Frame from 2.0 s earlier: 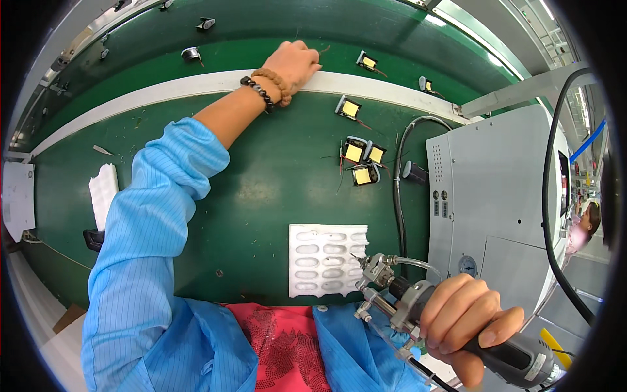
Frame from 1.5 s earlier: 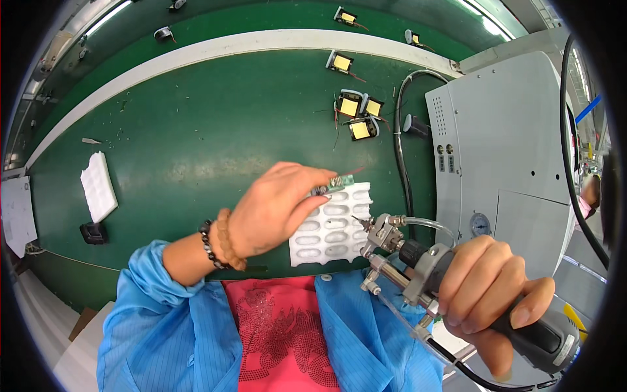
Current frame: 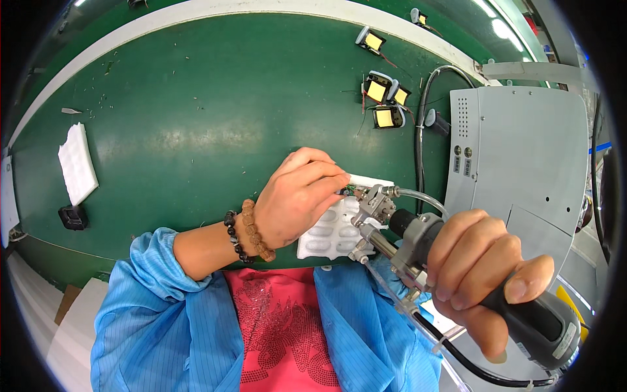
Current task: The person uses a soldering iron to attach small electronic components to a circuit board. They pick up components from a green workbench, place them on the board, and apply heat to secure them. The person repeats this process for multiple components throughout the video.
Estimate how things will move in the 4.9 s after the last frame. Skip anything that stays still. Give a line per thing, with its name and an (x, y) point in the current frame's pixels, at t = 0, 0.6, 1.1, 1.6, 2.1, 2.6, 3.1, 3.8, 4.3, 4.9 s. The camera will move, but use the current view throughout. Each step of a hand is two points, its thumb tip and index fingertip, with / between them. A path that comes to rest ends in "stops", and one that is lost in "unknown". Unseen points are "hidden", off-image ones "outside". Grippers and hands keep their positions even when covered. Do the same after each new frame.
handheld soldering gun with wire feeder: (468, 267) (484, 305) (494, 312) (494, 303) (486, 313) (479, 278) (473, 266) (490, 313) (501, 304) (494, 308)
black battery module with circuit board: outside outside outside (334, 5) (364, 195) (359, 192) (357, 193) (324, 136) hidden hidden
black battery module with circuit board: (419, 18) (419, 18) (419, 18) (419, 18) (419, 18) (419, 18) (419, 18) (419, 18) outside (368, 175)
left hand: (337, 198)/(346, 181) (339, 200)/(347, 179) outside (327, 17)/(334, 3) (345, 204)/(362, 187) (345, 204)/(352, 181) (345, 205)/(353, 184) (316, 142)/(314, 114) outside (336, 172)/(355, 152)
right hand: (474, 373)/(517, 294) (503, 384)/(530, 338) (493, 382)/(524, 330) (497, 370)/(522, 325) (492, 383)/(524, 340) (487, 370)/(525, 301) (486, 362)/(517, 282) (504, 381)/(532, 339) (498, 372)/(528, 322) (495, 377)/(524, 336)

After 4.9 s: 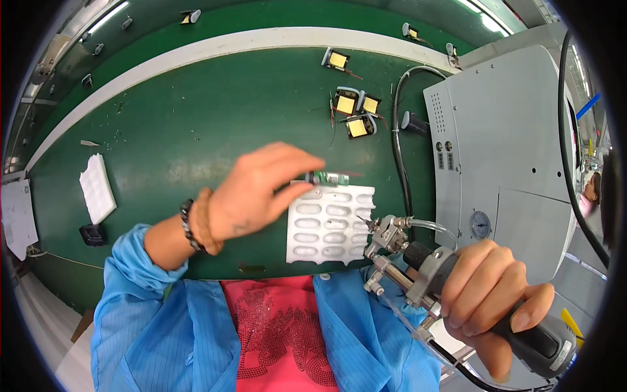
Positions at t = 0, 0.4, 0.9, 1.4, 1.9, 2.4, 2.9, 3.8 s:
handheld soldering gun with wire feeder: (470, 292) (449, 275) (411, 240) (418, 253) (473, 291) (474, 285) (469, 294) (430, 249)
black battery module with circuit board: (328, 178) (335, 200) (332, 201) (335, 204) (267, 84) hidden hidden hidden
black battery module with circuit board: (336, 60) (336, 60) (336, 60) (336, 60) (336, 60) (337, 63) (329, 193) (334, 201)
left hand: (307, 182)/(320, 161) (321, 210)/(327, 191) (321, 212)/(326, 193) (324, 215)/(329, 196) (256, 101)/(252, 79) (324, 66)/(338, 55) (307, 201)/(317, 181) (322, 210)/(328, 193)
right hand: (484, 376)/(516, 321) (461, 373)/(499, 298) (442, 361)/(471, 254) (442, 370)/(482, 277) (493, 381)/(525, 319) (484, 357)/(511, 310) (483, 379)/(517, 326) (459, 363)/(489, 268)

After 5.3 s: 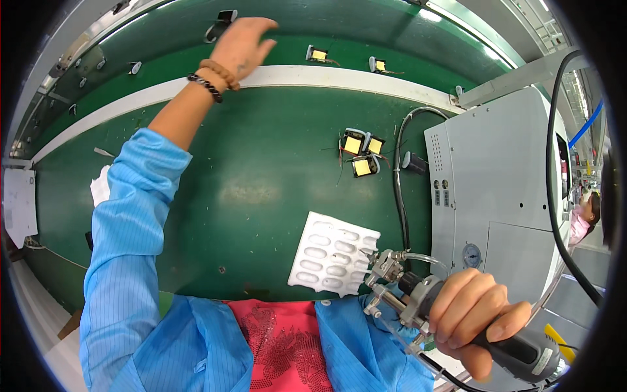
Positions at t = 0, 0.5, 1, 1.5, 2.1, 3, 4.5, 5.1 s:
handheld soldering gun with wire feeder: (460, 316) (457, 303) (450, 313) (424, 280) (402, 277) (453, 310) (421, 277) (424, 279)
black battery module with circuit board: (316, 55) (322, 57) (348, 232) (346, 233) (341, 235) (254, 14) hidden hidden
black battery module with circuit board: (377, 65) (377, 65) (377, 65) (377, 65) (377, 65) (377, 65) (339, 229) (334, 229)
left hand: (269, 40)/(270, 22) (317, 69)/(317, 51) (334, 238)/(343, 222) (333, 242)/(341, 225) (334, 243)/(341, 228) (303, 59)/(306, 40) (337, 244)/(342, 225) (340, 243)/(344, 226)
right hand: (472, 383)/(494, 331) (477, 377)/(496, 328) (465, 391)/(494, 335) (445, 369)/(465, 291) (419, 364)/(447, 289) (460, 382)/(485, 328) (444, 364)/(464, 289) (442, 364)/(470, 299)

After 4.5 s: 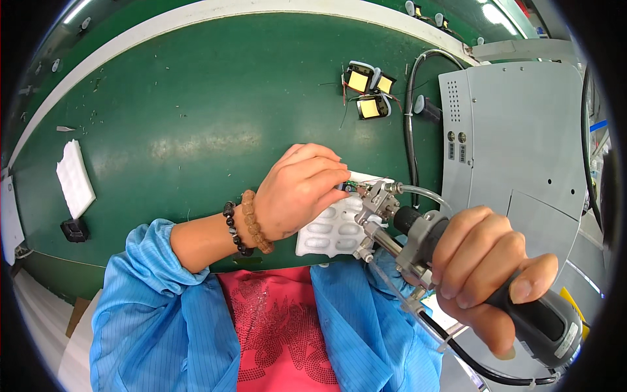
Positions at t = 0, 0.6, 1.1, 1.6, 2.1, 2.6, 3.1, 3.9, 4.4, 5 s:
handheld soldering gun with wire feeder: (470, 265) (474, 269) (488, 301) (496, 299) (495, 301) (497, 304) (516, 300) (510, 288) stops
black battery module with circuit board: (353, 187) (350, 189) outside hidden hidden hidden hidden hidden hidden hidden
black battery module with circuit board: (359, 78) (359, 78) (359, 78) (354, 80) (344, 72) (338, 58) (417, 218) (414, 226) (410, 224) (408, 234)
left hand: (340, 198)/(346, 176) (343, 197)/(348, 178) (253, 12)/outside (333, 80)/(369, 73) (319, 82)/(333, 72) (311, 67)/(321, 56) (364, 239)/(380, 209) (363, 239)/(426, 201) (359, 233)/(412, 190) (363, 242)/(417, 210)
right hand: (485, 367)/(522, 292) (486, 369)/(522, 300) (493, 375)/(524, 327) (492, 376)/(525, 321) (488, 378)/(522, 322) (482, 378)/(518, 322) (433, 278)/(488, 219) (439, 249)/(473, 223) (433, 244)/(472, 234) (427, 253)/(460, 239)

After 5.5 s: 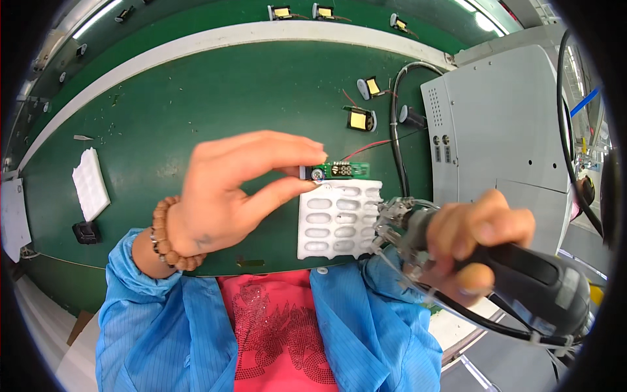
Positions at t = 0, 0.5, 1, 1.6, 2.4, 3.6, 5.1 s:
handheld soldering gun with wire feeder: (480, 263) (458, 259) (428, 237) (420, 232) (467, 287) (469, 282) (426, 229)
black battery module with circuit board: (333, 171) (346, 192) (345, 192) (345, 191) (334, 169) hidden hidden
black battery module with circuit board: (280, 13) (280, 13) (280, 13) (280, 13) (280, 13) (351, 186) (339, 186)
left hand: (306, 191)/(322, 163) (329, 201)/(337, 184) (328, 201)/(338, 183) (328, 201)/(338, 182) (315, 176)/(320, 154) (329, 197)/(342, 177) (332, 199)/(336, 179)
right hand: (454, 299)/(482, 231) (480, 356)/(503, 281) (465, 347)/(482, 263) (446, 344)/(476, 259) (488, 360)/(510, 321) (495, 373)/(523, 311) (458, 338)/(487, 249)

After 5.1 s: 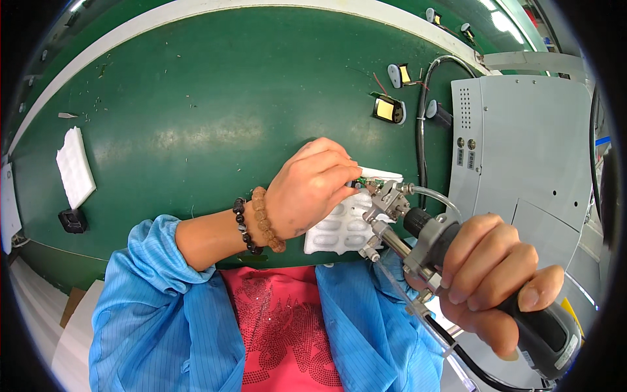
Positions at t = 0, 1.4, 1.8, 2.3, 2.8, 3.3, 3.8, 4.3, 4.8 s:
handheld soldering gun with wire feeder: (475, 269) (486, 313) (486, 299) (493, 308) (496, 297) (488, 264) (480, 260) (488, 302) (488, 294)
black battery module with circuit board: (363, 184) outside outside hidden hidden hidden hidden hidden hidden
black battery module with circuit board: hidden hidden outside (357, 158) (385, 191) (377, 186) (371, 187) (348, 150) hidden
left hand: (349, 194)/(358, 174) outside outside (318, 165)/(330, 132) (351, 192)/(360, 170) (353, 194)/(363, 172) (351, 193)/(362, 170) (340, 154)/(333, 124) outside
right hand: (485, 373)/(527, 302) (499, 387)/(525, 342) (502, 379)/(524, 334) (495, 381)/(528, 334) (501, 375)/(534, 326) (502, 353)/(534, 291) (488, 342)/(518, 284) (514, 382)/(536, 355) (504, 369)/(530, 327)

